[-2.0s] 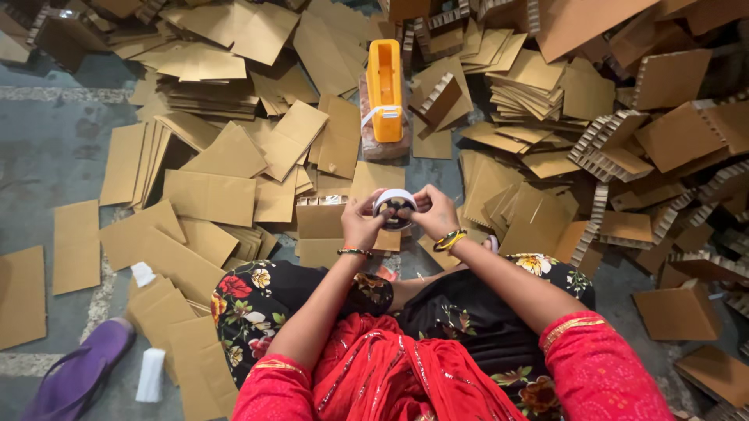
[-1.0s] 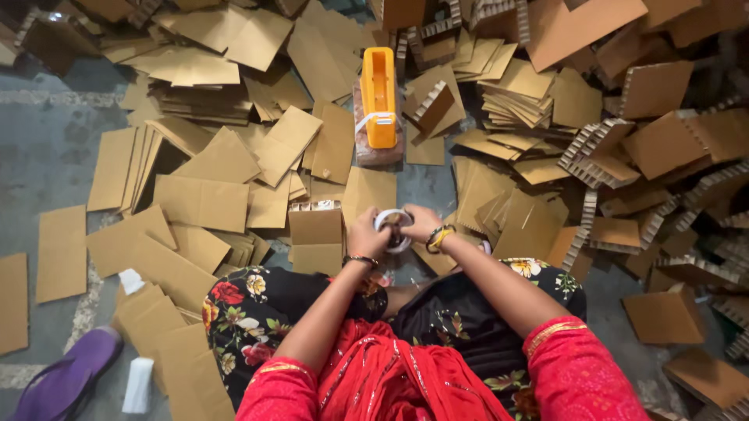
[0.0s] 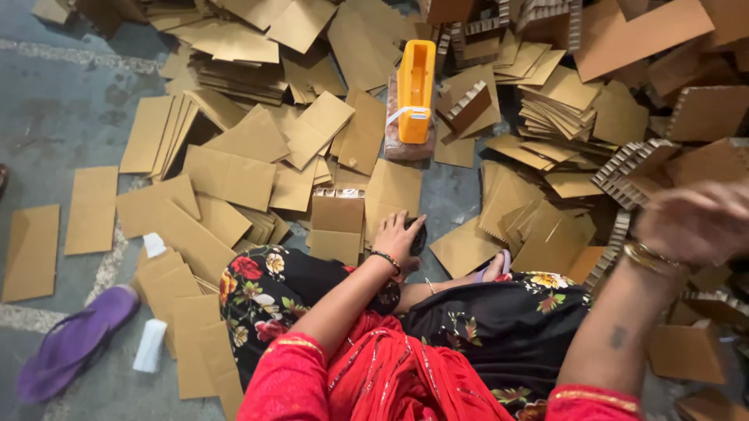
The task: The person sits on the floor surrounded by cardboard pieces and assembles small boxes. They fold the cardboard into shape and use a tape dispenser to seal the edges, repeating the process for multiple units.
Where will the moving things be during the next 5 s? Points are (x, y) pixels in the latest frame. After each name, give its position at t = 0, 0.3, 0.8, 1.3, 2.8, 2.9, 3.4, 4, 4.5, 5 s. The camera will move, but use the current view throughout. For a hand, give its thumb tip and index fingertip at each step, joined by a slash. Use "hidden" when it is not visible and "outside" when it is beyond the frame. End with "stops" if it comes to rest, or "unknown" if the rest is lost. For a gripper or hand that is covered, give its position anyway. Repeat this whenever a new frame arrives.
black plastic tape dispenser hub: (417, 237) (454, 238) stops
folded honeycomb cardboard corner piece: (336, 225) (336, 225) (387, 222) (437, 248) (425, 247) (419, 254) (400, 215) (370, 205) (342, 203) (331, 208)
single flat cardboard sheet: (392, 200) (392, 200) (433, 212) (441, 196) (441, 196) (441, 196) (441, 196) (441, 196) (453, 170) hidden
left hand: (416, 266)/(424, 214) (359, 209)/(351, 156) (369, 211)/(375, 189) (429, 251)/(443, 201) (421, 250)/(421, 242) (417, 259)/(410, 254) (392, 217)/(395, 191) (362, 204)/(357, 194) (321, 197)/(310, 168) (362, 218)/(352, 205)
right hand: (643, 173)/(624, 165) (633, 178)/(605, 175) (441, 233)/(451, 193) (432, 248)/(432, 223) (441, 236)/(439, 194) (433, 253)/(427, 214) (443, 217)/(455, 185) (467, 201)/(472, 190) (476, 185)/(475, 177) (415, 221)/(402, 210)

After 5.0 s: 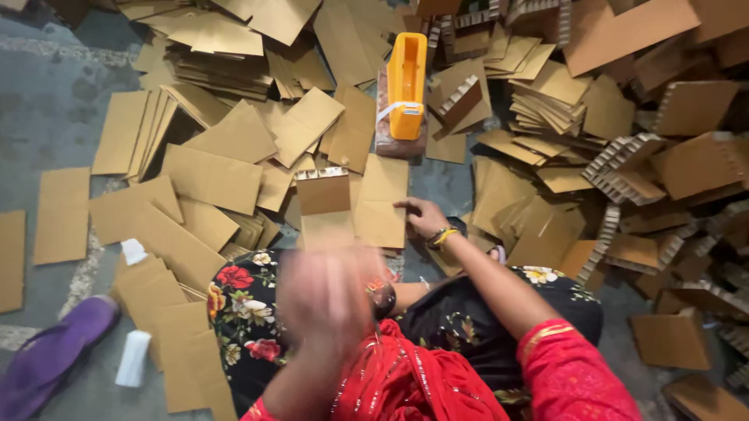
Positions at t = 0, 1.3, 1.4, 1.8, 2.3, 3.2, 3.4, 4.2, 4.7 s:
thin bunch of cardboard sheets: hidden (316, 72) (315, 63) (392, 66) (426, 195) (402, 216) (403, 214) (392, 201) (381, 224)
left hand: (364, 228)/(353, 216) (227, 132)/(230, 132) (244, 130)/(244, 129) (298, 124)/(271, 100) (411, 209)/(400, 192) (392, 210)/(415, 194) (388, 202)/(417, 185) (333, 175)/(338, 176) (247, 78)/(212, 92)
right hand: (410, 215)/(397, 204) (288, 81)/(294, 48) (295, 63)/(296, 42) (394, 106)/(389, 80) (422, 212)/(419, 197) (441, 185)/(431, 181) (417, 218)/(407, 208) (402, 196)/(413, 191) (363, 209)/(368, 220)

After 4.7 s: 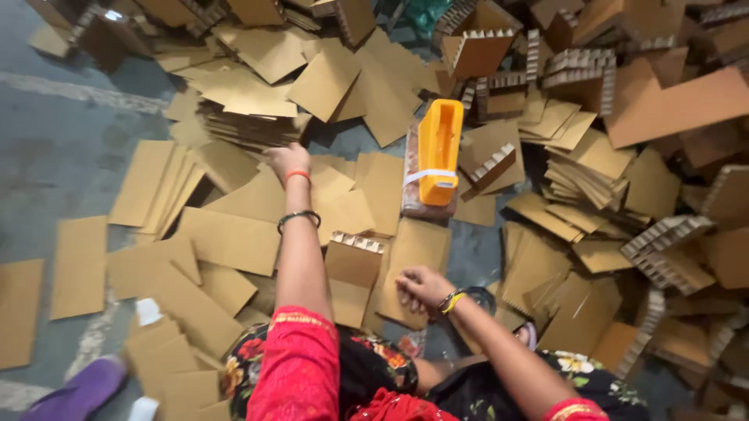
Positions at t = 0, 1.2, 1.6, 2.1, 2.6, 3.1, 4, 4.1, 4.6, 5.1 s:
thick stack of cardboard sheets: (252, 126) (260, 142) (299, 139) (459, 261) (448, 296) (458, 277) (431, 280) (431, 278) (435, 277) (439, 279)
left hand: (293, 139)/(258, 150) (278, 133)/(263, 154) (297, 139)/(302, 136) (432, 280)/(422, 235) (416, 297)/(416, 266) (417, 283)/(412, 259) (420, 279)/(389, 268) (428, 270)/(390, 256) (415, 267)/(389, 252) (425, 275)/(400, 254)
right hand: (398, 279)/(402, 290) (400, 277)/(405, 291) (401, 274)/(403, 288) (468, 284)/(464, 247) (445, 308)/(449, 258) (442, 294)/(452, 259) (446, 272)/(459, 287) (443, 270)/(450, 284) (453, 258)/(458, 252) (455, 247)/(464, 235)

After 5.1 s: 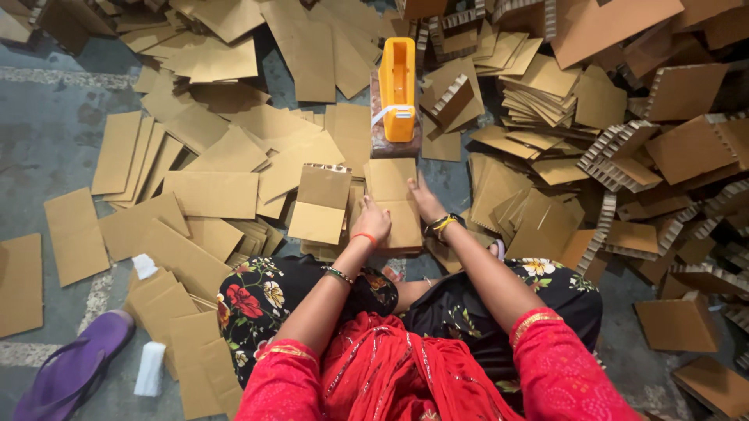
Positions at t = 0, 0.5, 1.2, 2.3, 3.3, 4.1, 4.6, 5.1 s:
black plastic tape dispenser hub: (446, 232) (446, 232) (448, 192) (413, 198) (401, 188) (372, 175) (392, 183) (363, 184)
left hand: (386, 209)/(362, 194) (330, 199)/(303, 164) (343, 172)/(324, 159) (429, 224)/(418, 175) (417, 206)/(405, 172) (351, 164)/(382, 161) (391, 175)/(391, 160) (352, 165)/(356, 163)
right hand: (412, 179)/(422, 170) (435, 169)/(432, 169) (440, 205)/(447, 173) (426, 169)/(424, 170) (466, 155)/(471, 144) (450, 158)/(450, 155) (446, 157)/(436, 159) (592, 126)/(577, 131)

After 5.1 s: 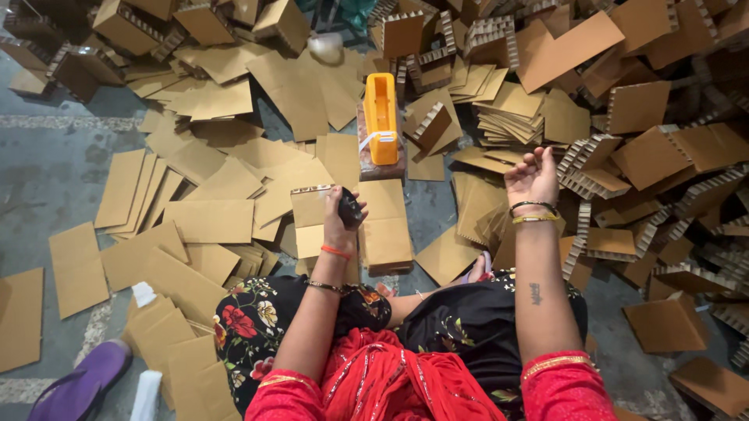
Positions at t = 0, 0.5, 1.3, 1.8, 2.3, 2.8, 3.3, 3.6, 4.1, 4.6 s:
black plastic tape dispenser hub: (349, 209) (323, 188) (294, 172) (312, 162) (384, 224) stops
full roll of clear tape: (325, 48) (325, 48) (313, 62) (338, 127) (417, 227) (384, 202) (384, 205) (389, 201) (395, 193) (432, 250)
left hand: (338, 191)/(342, 190) (301, 170)/(316, 164) (267, 159)/(278, 150) (308, 153)/(312, 147) (388, 213)/(386, 186) (408, 244)/(397, 224) (413, 265)/(412, 246) (410, 267)/(405, 253) (417, 248)/(408, 251) (444, 308)/(442, 293)
right hand: (551, 148)/(539, 153) (403, 113)/(399, 118) (324, 99)/(326, 86) (402, 153)/(392, 140) (429, 234)/(413, 221) (436, 223)/(408, 227) (437, 260)/(422, 248) (433, 257)/(415, 250) (407, 233)/(410, 206) (406, 244)/(396, 268)

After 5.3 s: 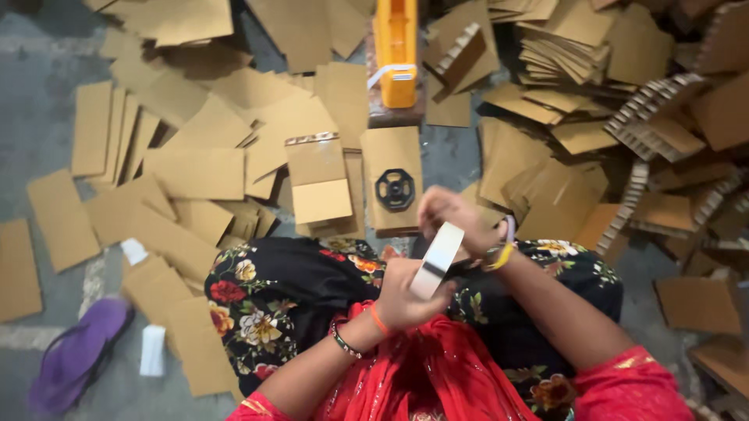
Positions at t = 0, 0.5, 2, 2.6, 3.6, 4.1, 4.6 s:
full roll of clear tape: (437, 260) (431, 250) (438, 239) (438, 245) (389, 220) (442, 227) (445, 225)
left hand: (451, 286)/(436, 288) (431, 251)/(441, 279) (441, 255)/(439, 233) (438, 259)/(430, 243) (371, 204)/(363, 191) (437, 279)/(410, 234) (440, 265)/(415, 238)
right hand: (431, 200)/(421, 220) (452, 239)/(426, 232) (453, 212)/(442, 223) (457, 214)/(443, 228) (390, 260)/(390, 227) (486, 199)/(451, 190) (482, 208)/(454, 195)

